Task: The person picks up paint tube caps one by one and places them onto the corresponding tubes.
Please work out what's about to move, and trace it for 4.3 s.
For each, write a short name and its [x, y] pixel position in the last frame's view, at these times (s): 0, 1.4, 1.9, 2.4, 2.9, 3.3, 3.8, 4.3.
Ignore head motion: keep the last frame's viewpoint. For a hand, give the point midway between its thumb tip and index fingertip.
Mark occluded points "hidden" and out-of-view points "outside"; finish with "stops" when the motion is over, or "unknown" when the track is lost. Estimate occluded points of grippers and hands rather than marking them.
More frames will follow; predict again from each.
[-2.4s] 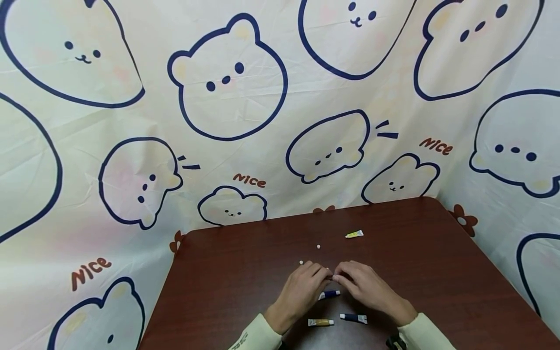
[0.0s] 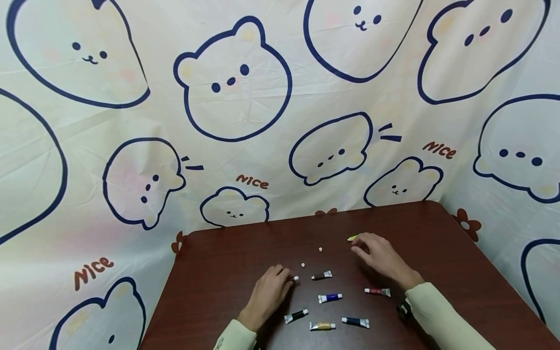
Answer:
left hand: [286, 280] [285, 288] [285, 288] [288, 286] [292, 274] [294, 270] [299, 266] [298, 262]
right hand: [347, 249] [349, 240] stops

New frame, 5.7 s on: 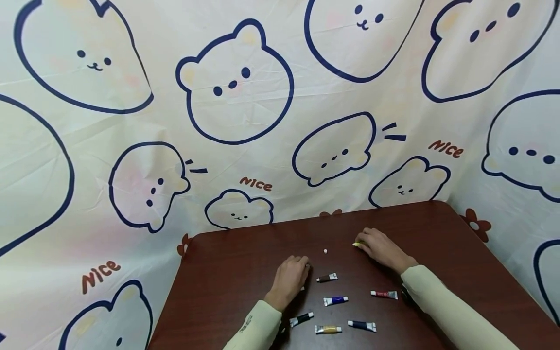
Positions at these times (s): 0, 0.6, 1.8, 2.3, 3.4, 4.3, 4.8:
yellow paint tube: [358, 244] [356, 248] [345, 260] [342, 266] [334, 278] stops
small white cap: hidden hidden hidden [313, 273] [325, 280] stops
left hand: [303, 267] [305, 267] [306, 272] [310, 274] [319, 281] stops
right hand: [353, 246] [349, 249] [339, 263] [337, 268] [329, 280] stops

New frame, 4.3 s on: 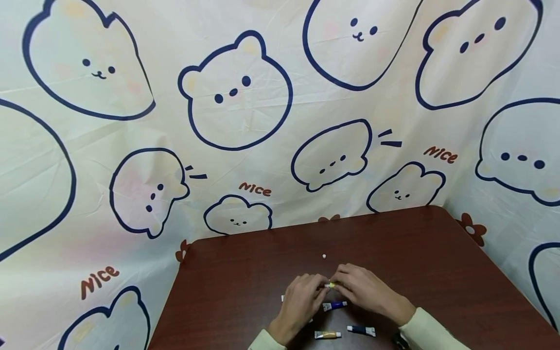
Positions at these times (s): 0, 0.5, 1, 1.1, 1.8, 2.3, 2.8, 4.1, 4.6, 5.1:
yellow paint tube: [333, 285] [333, 285] [333, 285] [333, 284] [333, 283] [332, 284] [332, 285] [333, 283] [335, 278] [345, 267]
small white cap: [326, 285] [328, 284] [328, 285] [328, 283] [328, 282] [328, 283] [328, 284] hidden [330, 278] [341, 267]
right hand: [327, 287] [328, 287] [328, 286] [327, 286] [328, 287] [327, 287] [327, 287] [327, 285] [331, 279] [341, 269]

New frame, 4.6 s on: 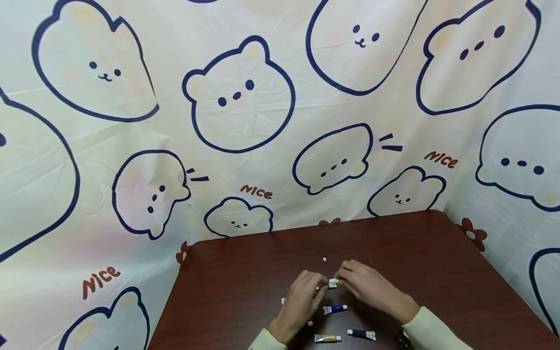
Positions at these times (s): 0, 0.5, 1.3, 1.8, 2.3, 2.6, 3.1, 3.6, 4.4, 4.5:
yellow paint tube: [336, 281] [346, 270] [360, 273] [366, 277] [369, 278] [370, 279] [370, 281] [371, 281] hidden hidden
small white cap: [331, 281] [341, 270] [356, 273] [362, 276] [366, 278] [366, 279] [366, 280] [365, 281] hidden hidden
left hand: [322, 286] [320, 285] [314, 279] [313, 272] [314, 269] [314, 267] [315, 264] stops
right hand: [332, 282] [342, 272] [355, 275] [361, 278] [364, 280] [364, 282] [365, 283] [364, 284] [345, 283] [341, 283]

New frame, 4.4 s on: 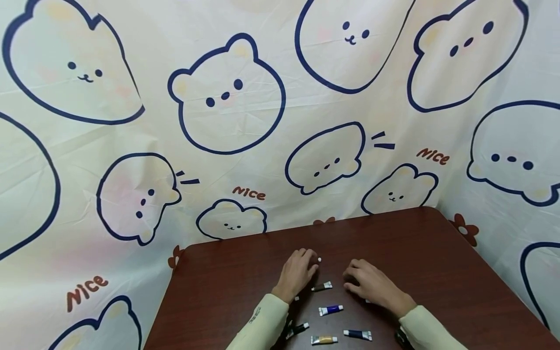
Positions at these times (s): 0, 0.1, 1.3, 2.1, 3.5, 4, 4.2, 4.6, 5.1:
brown paint tube: [322, 286] [322, 286] [322, 287] [320, 287] [323, 287] [329, 285] [331, 284] [335, 282] [338, 281]
small white cap: [319, 260] [319, 260] [319, 260] [319, 259] hidden [308, 263] [306, 266] [307, 271] [308, 278]
left hand: [311, 262] [311, 261] [311, 258] [313, 258] [309, 259] [304, 263] [303, 266] [303, 271] [305, 279]
right hand: [340, 283] [336, 283] [315, 289] [312, 291] [317, 286] [323, 285] [325, 284] [330, 281] [333, 281]

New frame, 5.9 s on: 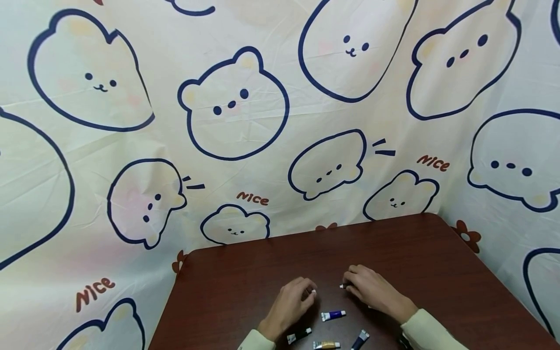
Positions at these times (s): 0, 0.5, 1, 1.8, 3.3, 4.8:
brown paint tube: [345, 286] [345, 288] [345, 293] [338, 295] stops
small white cap: [313, 291] [316, 292] [321, 295] [329, 296] stops
left hand: [311, 292] [313, 294] [317, 297] [325, 297] stops
right hand: [341, 287] [342, 291] [340, 296] [333, 297] stops

